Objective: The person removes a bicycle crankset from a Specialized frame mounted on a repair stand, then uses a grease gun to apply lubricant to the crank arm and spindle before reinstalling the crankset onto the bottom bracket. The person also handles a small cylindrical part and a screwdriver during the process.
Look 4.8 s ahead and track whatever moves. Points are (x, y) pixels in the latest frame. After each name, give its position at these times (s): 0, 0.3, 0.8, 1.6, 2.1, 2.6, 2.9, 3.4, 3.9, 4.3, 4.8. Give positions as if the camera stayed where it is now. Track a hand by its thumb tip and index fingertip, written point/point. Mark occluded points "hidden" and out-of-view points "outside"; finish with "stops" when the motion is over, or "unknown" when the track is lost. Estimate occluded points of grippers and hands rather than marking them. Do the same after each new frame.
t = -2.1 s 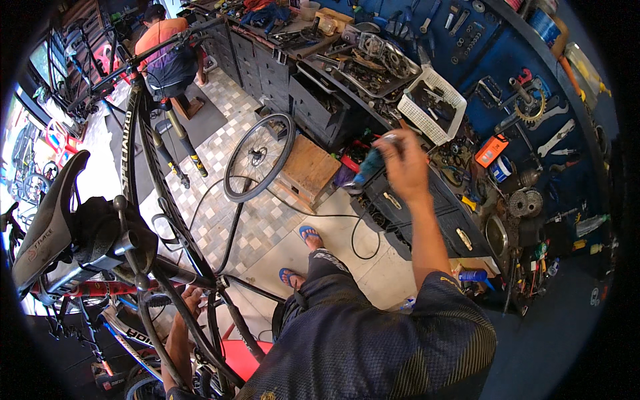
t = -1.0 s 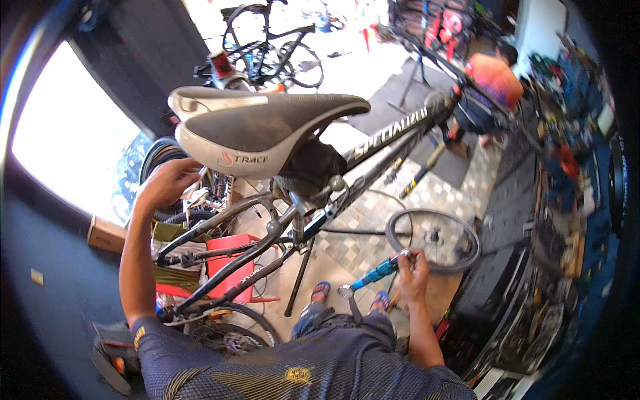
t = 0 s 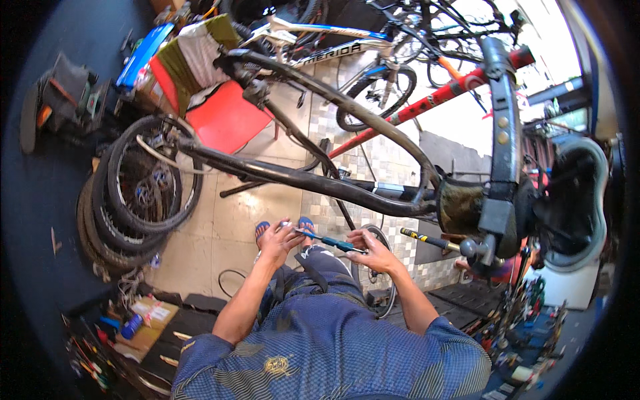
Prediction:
ratchet wrench with blue handle: (322, 239) (345, 221) (336, 199) (361, 210) (346, 211) (337, 202) (337, 199) (345, 205) (353, 206) stops
left hand: (291, 225)/(289, 219) (339, 217)/(324, 205) (343, 205)/(325, 195) (336, 195)/(333, 196) (342, 204)/(325, 199) (344, 205)/(327, 197) (346, 202)/(327, 195) (343, 199)/(327, 197) (337, 192)/(325, 196) (336, 189)/(326, 192) (338, 191)/(334, 200)
right hand: (346, 256)/(350, 238) (352, 233)/(356, 226) (331, 203)/(334, 197) (369, 220)/(373, 217) (345, 218)/(348, 213) (328, 204)/(332, 202) (328, 205)/(332, 203) (344, 212)/(349, 210) (357, 219)/(362, 218) (356, 215)/(361, 213) (364, 218)/(372, 217)

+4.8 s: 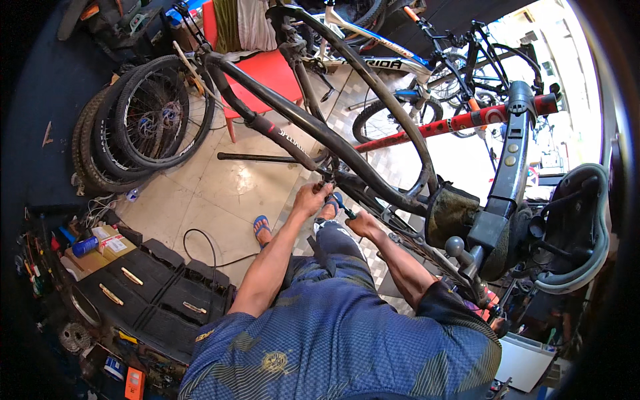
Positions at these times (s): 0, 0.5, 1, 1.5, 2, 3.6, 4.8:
ratchet wrench with blue handle: (342, 206) (343, 209) (334, 203) (332, 199) (336, 203) (339, 214) (452, 179)
left hand: (331, 185)/(325, 193) (329, 188)/(328, 192) (331, 191)/(318, 189) (335, 190)/(319, 184) (333, 191)/(322, 189) (329, 199)/(321, 198) (305, 187)/(298, 177)
right hand: (347, 221)/(356, 224) (346, 225)/(355, 230) (331, 209)/(333, 198) (329, 209)/(330, 203) (334, 213)/(333, 199) (338, 226)/(347, 228) (461, 197)/(462, 191)

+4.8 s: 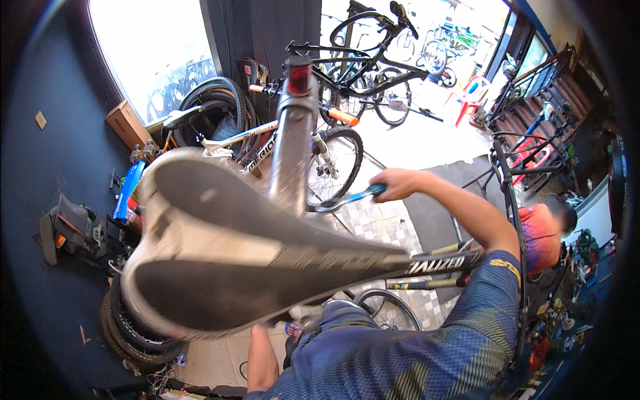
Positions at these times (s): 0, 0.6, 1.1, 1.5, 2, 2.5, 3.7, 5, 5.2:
ratchet wrench with blue handle: (355, 197) (285, 254) (269, 270) (270, 263) (280, 267) (285, 248) (263, 265) (278, 263) (272, 265)
left hand: (271, 289)/(263, 285) (274, 289)/(261, 295) (259, 279)/(255, 270) (261, 268)/(267, 256) (258, 267)/(261, 261) (252, 260)/(258, 236) (257, 263)/(265, 261) (255, 262)/(266, 252) (257, 264)/(266, 259)
right hand: (374, 204)/(377, 195) (300, 258)/(295, 256) (281, 272)/(276, 271) (274, 269)/(272, 268) (297, 275)/(296, 272) (299, 256)/(295, 251) (263, 271)/(258, 269) (287, 268)/(282, 266) (277, 272)/(272, 270)

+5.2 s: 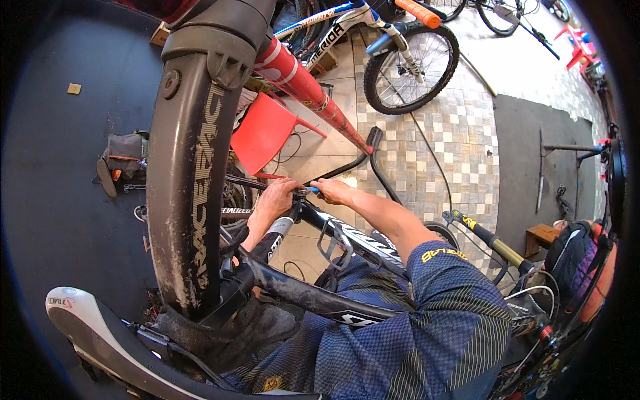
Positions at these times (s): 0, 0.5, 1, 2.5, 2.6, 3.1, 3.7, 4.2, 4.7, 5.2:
ratchet wrench with blue handle: (312, 189) (312, 190) (319, 193) (311, 190) (313, 191) (318, 195) (323, 196) stops
left hand: (288, 193)/(301, 187) (290, 190)/(297, 188) (284, 188)/(294, 167) (287, 189)/(293, 188) stops
right hand: (320, 193)/(316, 191) (326, 197)/(322, 193) (345, 203)/(344, 194) (313, 197)/(320, 196) (319, 199)/(326, 198) (337, 211)/(344, 207) (343, 206)/(347, 209) (345, 208)/(348, 210) stops

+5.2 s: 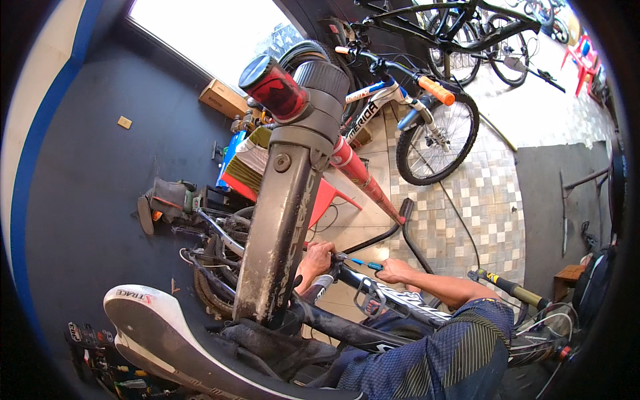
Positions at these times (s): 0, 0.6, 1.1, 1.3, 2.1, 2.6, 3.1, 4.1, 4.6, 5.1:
ratchet wrench with blue handle: (361, 262) (373, 235) (381, 288) (384, 314) outside (299, 379) outside outside outside outside
left hand: (327, 253)/(333, 251) (315, 265)/(320, 259) (352, 271)/(356, 271) (353, 273)/(357, 271) (346, 272)/(350, 273) (318, 300)/(316, 295) (320, 311)/(318, 302) (291, 320)/(292, 313) (296, 304)/(300, 298) (289, 310)/(291, 304)
right hand: (379, 274)/(384, 275) (396, 242)/(400, 237) (455, 191)/(457, 179) (534, 215)/(545, 204) outside (303, 360)/(304, 360) outside outside outside outside

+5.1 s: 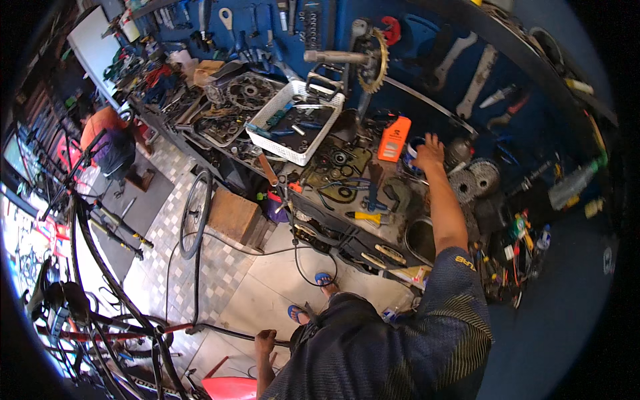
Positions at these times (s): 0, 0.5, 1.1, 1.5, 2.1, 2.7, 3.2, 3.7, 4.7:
left hand: (273, 329)/(273, 333) (285, 316)/(283, 319) (290, 325)/(289, 328) (261, 334)/(255, 335) (175, 359)/(170, 364) (178, 363)/(177, 369) (178, 363)/(177, 369) (180, 363)/(178, 370) (183, 361)/(185, 362)
right hand: (412, 163)/(420, 152) (409, 165)/(423, 164) (412, 162)/(429, 144) (370, 179)/(375, 163) (192, 319)/(171, 324) (184, 320)/(171, 331) (191, 328)/(173, 333) (172, 326)/(166, 330) (172, 323)/(171, 325)

